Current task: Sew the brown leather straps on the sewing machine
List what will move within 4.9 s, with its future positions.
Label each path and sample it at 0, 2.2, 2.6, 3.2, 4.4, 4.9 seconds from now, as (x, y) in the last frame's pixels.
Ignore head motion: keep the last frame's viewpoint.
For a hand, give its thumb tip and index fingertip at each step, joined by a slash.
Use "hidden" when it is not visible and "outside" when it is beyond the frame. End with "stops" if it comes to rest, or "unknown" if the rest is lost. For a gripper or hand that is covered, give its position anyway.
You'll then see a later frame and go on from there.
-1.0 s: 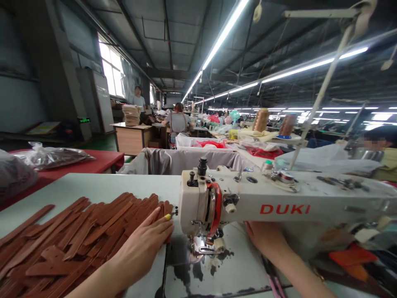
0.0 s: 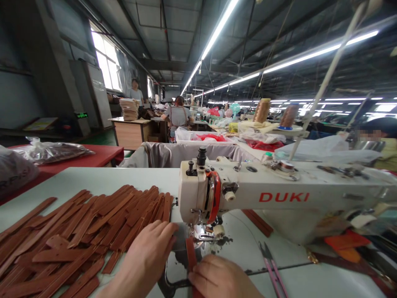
brown leather strap: hidden (193, 231) (168, 248) (194, 259) (192, 228) (178, 235)
left hand: (178, 245)/(182, 245) (189, 217)/(185, 223) (181, 231)/(181, 219) (178, 271)/(196, 257) (178, 260)/(203, 238) (166, 246)/(179, 244)

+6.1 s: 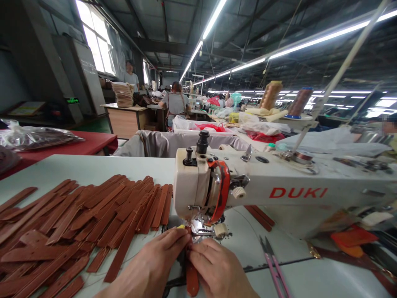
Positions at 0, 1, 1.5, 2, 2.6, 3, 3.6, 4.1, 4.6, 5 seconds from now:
brown leather strap: (192, 265) (188, 236) (187, 229) (171, 247) (187, 258) (187, 251) (187, 238) (185, 229) (178, 222) (173, 215)
left hand: (162, 265)/(192, 241) (171, 255)/(193, 245) (176, 212)/(178, 218) (178, 235)/(177, 226) (171, 260)/(180, 262) (176, 261)/(198, 246) (175, 256)/(194, 246) (172, 259)/(192, 249) (161, 240)/(179, 229) (165, 222)/(187, 221)
right hand: (191, 265)/(184, 260) (197, 259)/(188, 256) (198, 260)/(188, 262) (200, 266)/(188, 265) (190, 283)/(184, 284) (195, 267)/(185, 268) (190, 265)/(184, 266) (199, 263)/(187, 268) (223, 248)/(208, 247) (249, 204)/(246, 203)

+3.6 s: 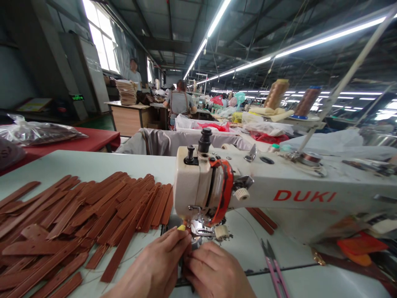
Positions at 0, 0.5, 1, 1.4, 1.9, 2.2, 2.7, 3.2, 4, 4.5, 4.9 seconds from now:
brown leather strap: (187, 238) (184, 229) (178, 222) (173, 214) (160, 211) stops
brown leather strap: hidden hidden hidden (254, 208) (187, 290) (189, 270) (189, 259) (188, 242) (184, 228) (171, 230) (181, 256)
left hand: (174, 256)/(194, 246) (170, 259)/(191, 249) (160, 238)/(179, 228) (165, 221)/(187, 220) (150, 251)/(173, 250) (168, 271)/(193, 251) (174, 261)/(194, 248) (174, 260)/(196, 250) (183, 215)/(183, 204) (168, 260)/(172, 221) (172, 250)/(180, 251)
right hand: (189, 266)/(182, 266) (198, 264)/(186, 269) (223, 250)/(207, 248) (251, 206)/(248, 205) outside (194, 273)/(185, 270) (189, 279)/(184, 274) (194, 266)/(189, 272) (196, 267)/(190, 276) unknown

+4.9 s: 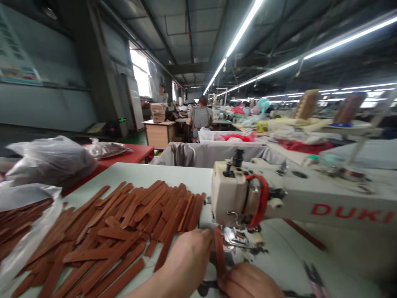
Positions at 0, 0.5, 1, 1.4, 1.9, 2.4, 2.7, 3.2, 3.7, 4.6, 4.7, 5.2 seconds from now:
brown leather strap: (220, 258) (225, 252) (224, 247) (222, 236) (221, 231) (204, 211) (204, 204) stops
brown leather strap: (305, 234) (305, 234) (305, 234) (293, 227) (296, 227) (231, 275) (232, 269) (230, 264) (226, 244) (227, 255) (227, 256) (227, 262)
left hand: (212, 252)/(218, 255) (210, 267)/(233, 258) (209, 271)/(234, 260) (209, 268)/(235, 257) (209, 267)/(227, 251) (208, 221)/(219, 227) (204, 262)/(225, 252) (208, 266)/(231, 251) (210, 259)/(230, 251) unknown

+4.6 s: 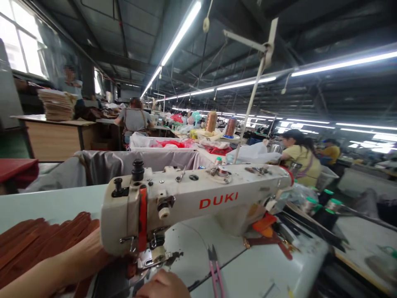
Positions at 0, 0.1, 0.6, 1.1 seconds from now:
brown leather strap: outside outside outside (118, 297)

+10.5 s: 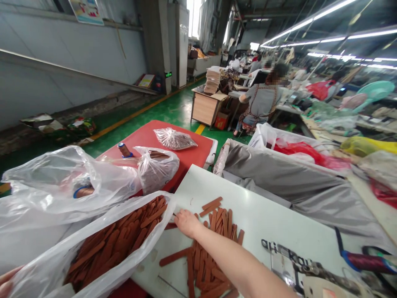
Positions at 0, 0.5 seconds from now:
right hand: (175, 225)/(176, 223) (218, 236)/(218, 235)

